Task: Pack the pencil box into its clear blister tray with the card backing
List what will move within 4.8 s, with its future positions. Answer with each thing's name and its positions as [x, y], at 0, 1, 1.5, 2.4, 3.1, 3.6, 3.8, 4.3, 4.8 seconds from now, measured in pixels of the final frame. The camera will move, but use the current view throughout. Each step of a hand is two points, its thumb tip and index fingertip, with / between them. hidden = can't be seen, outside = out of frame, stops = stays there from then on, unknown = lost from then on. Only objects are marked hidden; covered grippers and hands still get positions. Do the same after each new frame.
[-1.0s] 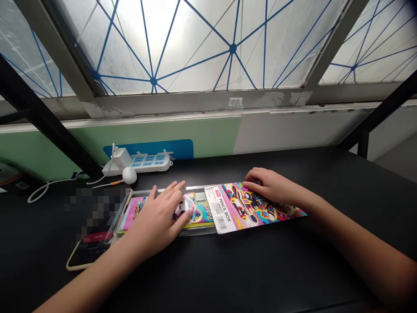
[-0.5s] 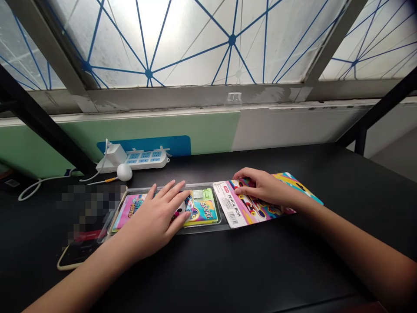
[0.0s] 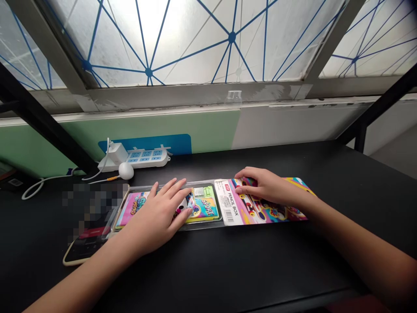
colorful cartoon pencil box: [168, 207] [208, 216] [205, 218] hidden [199, 186] [197, 193] [199, 194] [200, 199] [201, 200]
clear plastic blister tray: [169, 209] [209, 218] [205, 221] hidden [199, 183] [198, 191] [200, 195] [201, 200] [203, 201]
printed card backing: [267, 201] [270, 206] [245, 210] [213, 215] [201, 205] [198, 203] [200, 212] [202, 216] [204, 216]
left hand: [191, 208]/[193, 191] [161, 172]/[174, 173] [128, 177]/[156, 174] [187, 200]/[185, 190] [183, 198]/[174, 193] [179, 202]/[178, 207] [183, 209]/[187, 205] [193, 226]/[194, 195] [189, 217]/[195, 192]
right hand: [236, 189]/[236, 183] [240, 196]/[239, 188] [207, 201]/[208, 186] [225, 185]/[229, 186] [229, 192]/[240, 183] [231, 193]/[238, 199] [226, 205]/[225, 209] [226, 215]/[204, 206] [222, 219]/[214, 183]

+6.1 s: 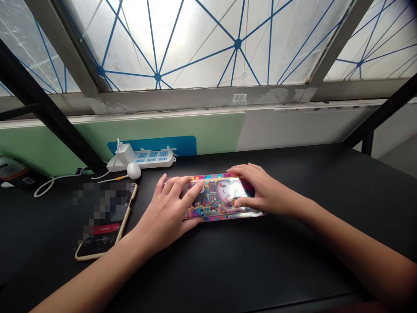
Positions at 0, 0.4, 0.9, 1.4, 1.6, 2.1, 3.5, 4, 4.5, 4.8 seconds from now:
colorful cartoon pencil box: [210, 197] [205, 196] [210, 215] hidden hidden hidden [201, 201] [202, 201] [185, 193] [188, 189]
clear plastic blister tray: [211, 198] [207, 196] hidden hidden hidden hidden [202, 201] [204, 201] [188, 194] [192, 191]
printed card backing: [211, 200] [207, 187] [214, 197] [213, 200] [213, 199] [215, 198] [265, 195] [267, 196] [270, 187] [287, 171]
left hand: [196, 213]/[201, 184] [197, 203]/[192, 172] [194, 213]/[199, 206] [210, 226]/[202, 190] [207, 222]/[194, 186] [206, 222]/[192, 185] [204, 225]/[207, 188] [205, 225]/[204, 193] [191, 201]/[188, 188] [191, 201]/[190, 185]
right hand: [233, 205]/[227, 176] [234, 203]/[232, 171] [228, 210]/[218, 201] [217, 237]/[203, 203] [219, 239]/[203, 203] [234, 250]/[213, 201] [225, 224]/[212, 190] [235, 220]/[217, 191] [248, 197]/[223, 184] [266, 178]/[237, 170]

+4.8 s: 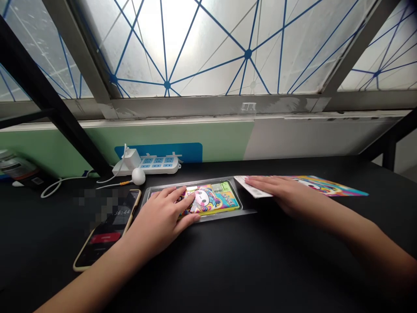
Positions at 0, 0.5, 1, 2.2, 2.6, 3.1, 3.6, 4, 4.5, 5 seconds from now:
colorful cartoon pencil box: [193, 200] [196, 198] [201, 201] [204, 199] [204, 198] [205, 199] [203, 198] [203, 197] [202, 200] [208, 194]
clear plastic blister tray: [197, 203] [199, 200] [205, 200] [211, 199] [211, 198] [209, 199] [206, 197] [204, 198] [203, 205] [212, 212]
printed card backing: [301, 186] [264, 273] [215, 251] [218, 252] [218, 251] [221, 255] stops
left hand: [196, 214]/[195, 196] [192, 210]/[196, 192] [197, 217]/[198, 194] [198, 213]/[200, 193] [199, 212]/[201, 192] [196, 207]/[195, 188] [191, 203]/[190, 185] [190, 202]/[189, 184] [192, 205]/[189, 182] [188, 199]/[189, 180]
right hand: [278, 192]/[246, 182] [215, 301]/[194, 285] [175, 301]/[166, 254] [167, 298]/[171, 252] [165, 292]/[168, 252] [214, 199]/[212, 197] [225, 201]/[223, 186] [225, 199]/[226, 186] [226, 192]/[231, 190] [239, 200]/[237, 190]

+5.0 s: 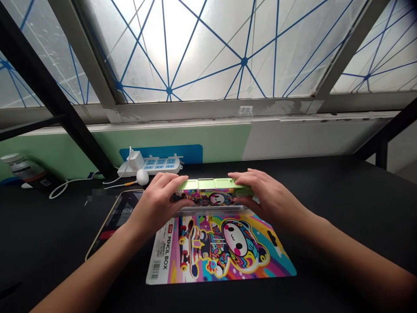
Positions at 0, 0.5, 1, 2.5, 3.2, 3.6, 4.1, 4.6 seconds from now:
colorful cartoon pencil box: [208, 191] [216, 262] [226, 255] [231, 251] [232, 257] [230, 248] [229, 244] [225, 250]
left hand: [190, 196]/[191, 179] [174, 276]/[185, 256] [173, 269]/[172, 229] [176, 276]/[178, 234] [180, 265]/[185, 239] [176, 264]/[173, 227] [177, 262]/[170, 221] [182, 277]/[175, 218]
right hand: [237, 196]/[234, 186] [285, 276]/[261, 266] [270, 289]/[255, 240] [278, 273]/[268, 227] [280, 237]/[281, 251] [274, 244]/[274, 225] [276, 271]/[275, 227] [255, 271]/[247, 230]

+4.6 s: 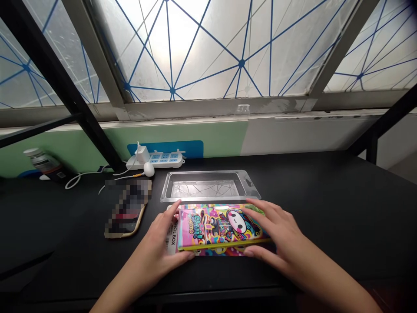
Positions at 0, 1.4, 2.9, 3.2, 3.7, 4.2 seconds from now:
colorful cartoon pencil box: [222, 226] [218, 230] [224, 216] [210, 176] [204, 184] [204, 182]
left hand: [185, 246]/[179, 201] [156, 246]/[175, 213] [182, 236]/[169, 198] [188, 188]/[176, 163] [187, 194]/[179, 178] [202, 198]/[199, 181]
right hand: [246, 242]/[241, 211] [241, 287]/[233, 249] [273, 228]/[265, 203] [247, 182]/[242, 167] [237, 189]/[229, 182] [209, 244]/[206, 211]

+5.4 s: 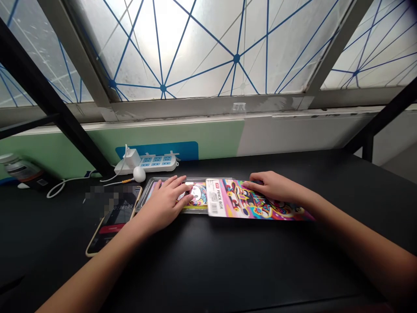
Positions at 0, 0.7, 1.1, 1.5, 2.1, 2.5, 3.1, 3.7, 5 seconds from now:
colorful cartoon pencil box: [193, 195] [191, 201] [190, 201] [189, 200] [202, 210] [218, 206] hidden hidden [203, 199]
clear plastic blister tray: [194, 197] [194, 202] [194, 201] [193, 202] [202, 211] [219, 207] hidden hidden [203, 199]
printed card backing: [258, 199] [269, 204] [271, 200] [273, 197] [266, 213] [275, 205] [226, 207] [230, 208] [205, 212]
left hand: [191, 195]/[193, 189] [194, 202]/[195, 194] [194, 203]/[194, 195] [194, 202]/[194, 196] [206, 205]/[211, 199] [165, 178]/[187, 177] [160, 182]/[181, 173] [175, 190]/[166, 170] [157, 171]/[165, 184]
right hand: [244, 184]/[254, 190] [243, 188]/[239, 189] [247, 184]/[245, 185] [251, 183]/[249, 182] [231, 193]/[232, 194] [250, 194]/[247, 187] [195, 197]/[202, 192] [240, 188]/[240, 185] [239, 207]/[244, 210]

